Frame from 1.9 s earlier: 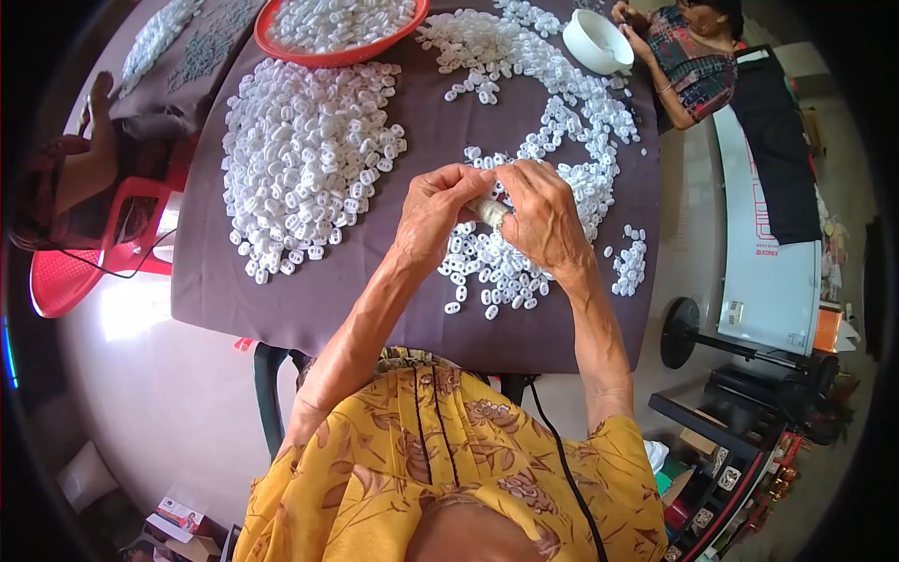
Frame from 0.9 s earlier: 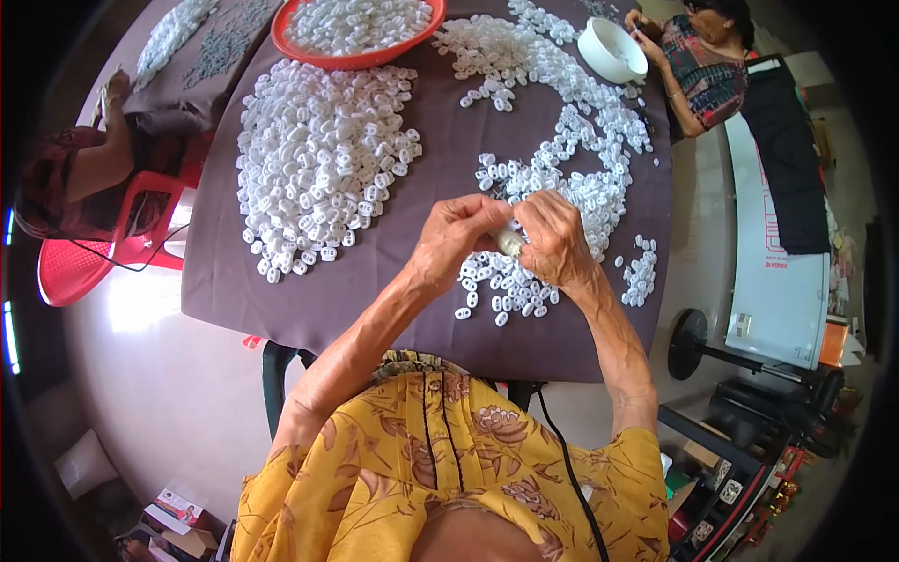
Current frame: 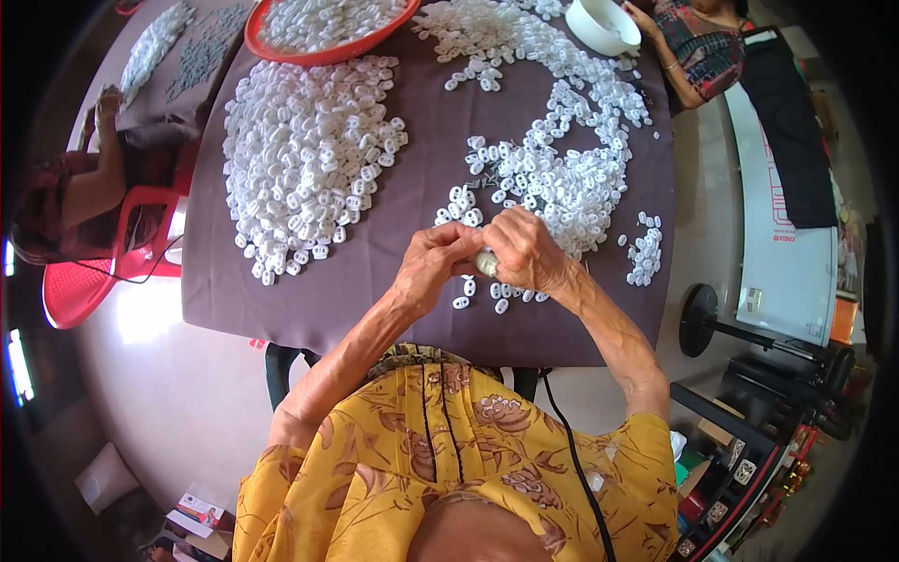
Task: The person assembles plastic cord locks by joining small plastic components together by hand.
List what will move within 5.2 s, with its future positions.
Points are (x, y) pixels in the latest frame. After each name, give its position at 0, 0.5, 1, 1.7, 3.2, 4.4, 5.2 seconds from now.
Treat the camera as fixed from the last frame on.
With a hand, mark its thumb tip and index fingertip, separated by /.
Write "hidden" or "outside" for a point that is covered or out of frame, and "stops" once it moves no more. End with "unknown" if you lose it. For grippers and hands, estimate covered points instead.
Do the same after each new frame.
left hand: (479, 234)/(484, 243) (467, 229)/(476, 244) (474, 230)/(478, 238) (471, 220)/(485, 230) (474, 233)/(473, 242) (496, 228)/(494, 232) (509, 210)/(507, 209)
right hand: (487, 250)/(496, 245) (485, 248)/(496, 242) (485, 245)/(499, 242) (488, 236)/(496, 222) (492, 244)/(493, 238) (527, 240)/(518, 233) (537, 241)/(531, 234)

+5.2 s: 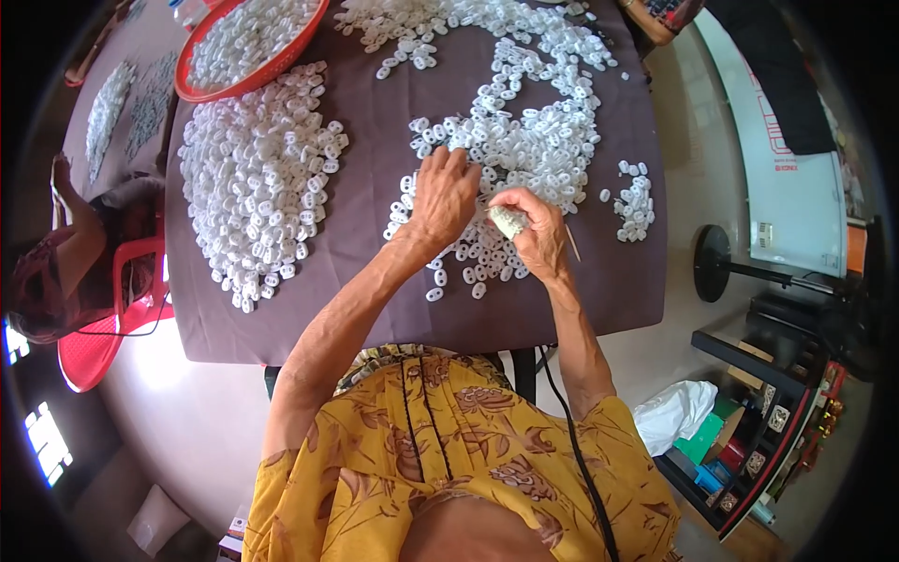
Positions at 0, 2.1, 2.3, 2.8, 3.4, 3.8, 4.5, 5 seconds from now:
left hand: (471, 184)/(469, 183) (412, 163)/(419, 161) unknown
right hand: (503, 213)/(495, 206) (457, 159)/(434, 147) (455, 158)/(435, 147) (453, 157)/(436, 148) (464, 166)/(433, 149) (473, 170)/(431, 142) (436, 165)/(433, 158) (444, 160)/(423, 146)

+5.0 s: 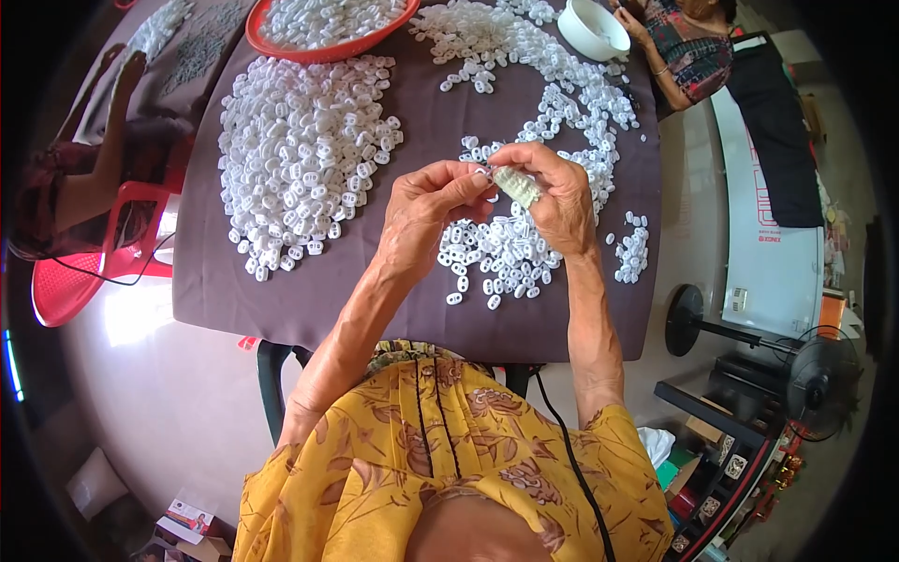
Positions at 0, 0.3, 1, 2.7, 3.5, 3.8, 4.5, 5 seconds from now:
small white plastic cord lock plunger: (480, 171) (477, 170) (443, 151) (470, 165) (465, 163) (467, 164) (470, 154) (468, 153)
white oval cord lock housing: hidden hidden hidden (495, 167) (491, 170) (494, 174) (496, 139) (489, 142)
left hand: (480, 172)/(486, 179) (479, 172)/(485, 176) (443, 154)/(450, 153) (472, 169)/(480, 168) (461, 166)/(471, 166) (463, 165)/(473, 166) (473, 156)/(482, 159) (470, 157)/(481, 159)
right hand: (509, 178)/(495, 161) (500, 174)/(493, 163) (503, 188)/(496, 177) (524, 182)/(502, 154) (510, 185)/(500, 160) (510, 183)/(502, 165) (520, 149)/(502, 127) (512, 152)/(500, 130)

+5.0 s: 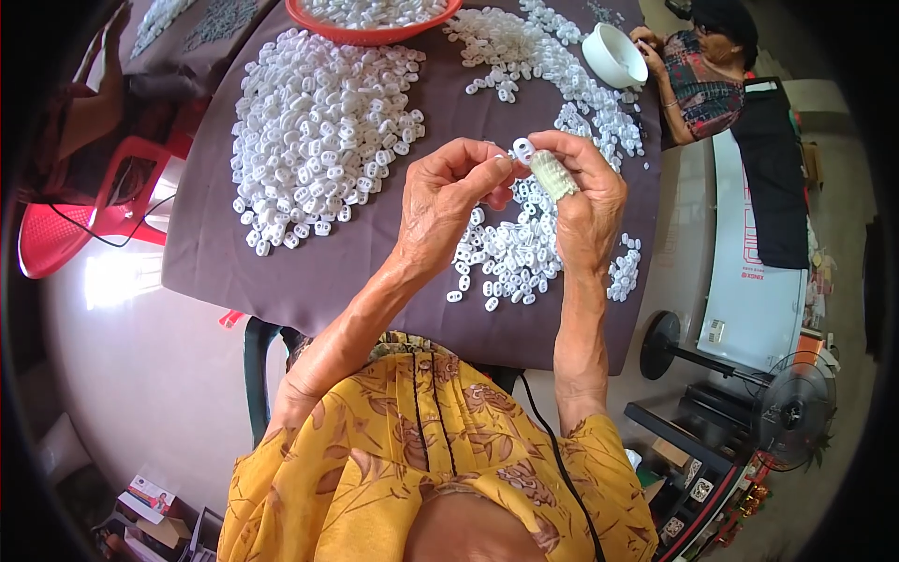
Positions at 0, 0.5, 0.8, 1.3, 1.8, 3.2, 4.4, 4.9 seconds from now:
small white plastic cord lock plunger: (501, 156) (504, 158) (502, 160) (499, 160) (499, 163) (501, 167) hidden (486, 166)
white oval cord lock housing: (523, 149) (523, 150) (525, 153) (519, 155) (516, 156) (509, 164) (520, 160) (522, 168)
left hand: (504, 160)/(512, 164) (505, 162)/(511, 167) (507, 164)/(510, 169) (504, 161)/(505, 170) (506, 165)/(506, 171) (501, 170)/(505, 170) (498, 165)/(502, 173) (490, 165)/(493, 164)
right hand: (542, 161)/(535, 139) (541, 159)/(534, 140) (546, 159)/(535, 141) (540, 161)/(530, 146) (535, 168)/(526, 148) (530, 173)/(517, 155) (540, 176)/(526, 154) (538, 174)/(528, 159)

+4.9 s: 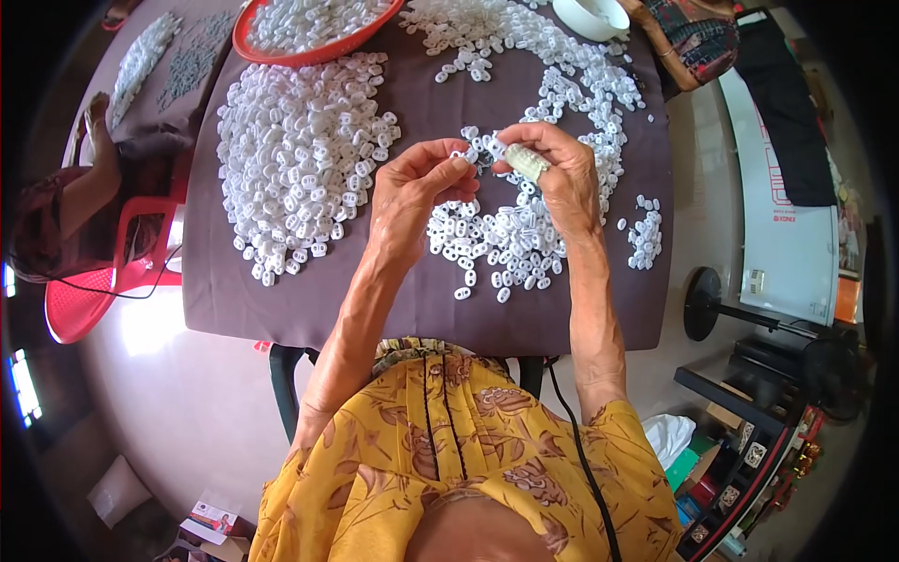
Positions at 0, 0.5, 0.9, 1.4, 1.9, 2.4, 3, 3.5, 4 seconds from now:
small white plastic cord lock plunger: (458, 156) (440, 146) (427, 144) (447, 155) (451, 160) (397, 137) (420, 147) (463, 156) hidden
left hand: (461, 154)/(467, 152) (444, 151)/(447, 142) (431, 147)/(435, 140) (450, 157)/(452, 158) (454, 166)/(456, 169) (400, 139)/(405, 140) (426, 147)/(429, 151) (466, 154)/(470, 157) (492, 159)/(495, 165)
right hand: (517, 152)/(503, 138) (502, 187)/(497, 181) (501, 175)/(504, 174) (509, 163)/(503, 166) (462, 151)/(463, 144) (474, 151)/(480, 150) (517, 124)/(513, 127) (521, 127)/(517, 131) (511, 158)/(504, 156)

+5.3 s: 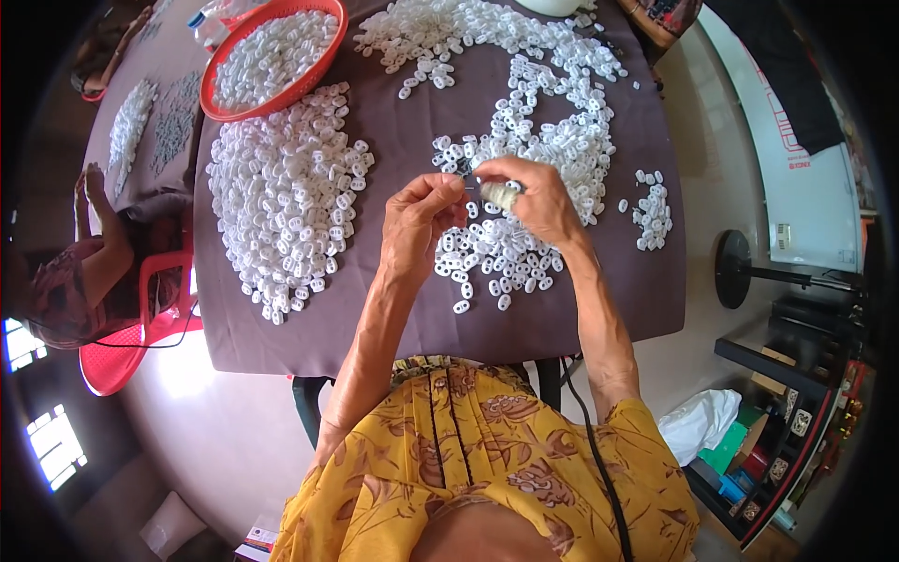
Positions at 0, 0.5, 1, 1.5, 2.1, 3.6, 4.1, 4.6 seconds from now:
small white plastic cord lock plunger: hidden hidden (441, 176) (440, 176) (441, 178) (406, 165) (416, 166) (433, 156)
left hand: (455, 182)/(457, 187) (458, 177)/(466, 174) (438, 176)/(447, 167) (432, 179)/(438, 169) (436, 182)/(438, 171) (403, 170)/(405, 157) (415, 169)/(420, 159) (435, 156)/(440, 149)
right hand: (490, 184)/(481, 171) (495, 179)/(484, 169) (499, 183)/(470, 167) (479, 176)/(463, 166) (480, 181)/(463, 170) (486, 203)/(483, 203) (495, 158)/(486, 144) (492, 150)/(474, 126)

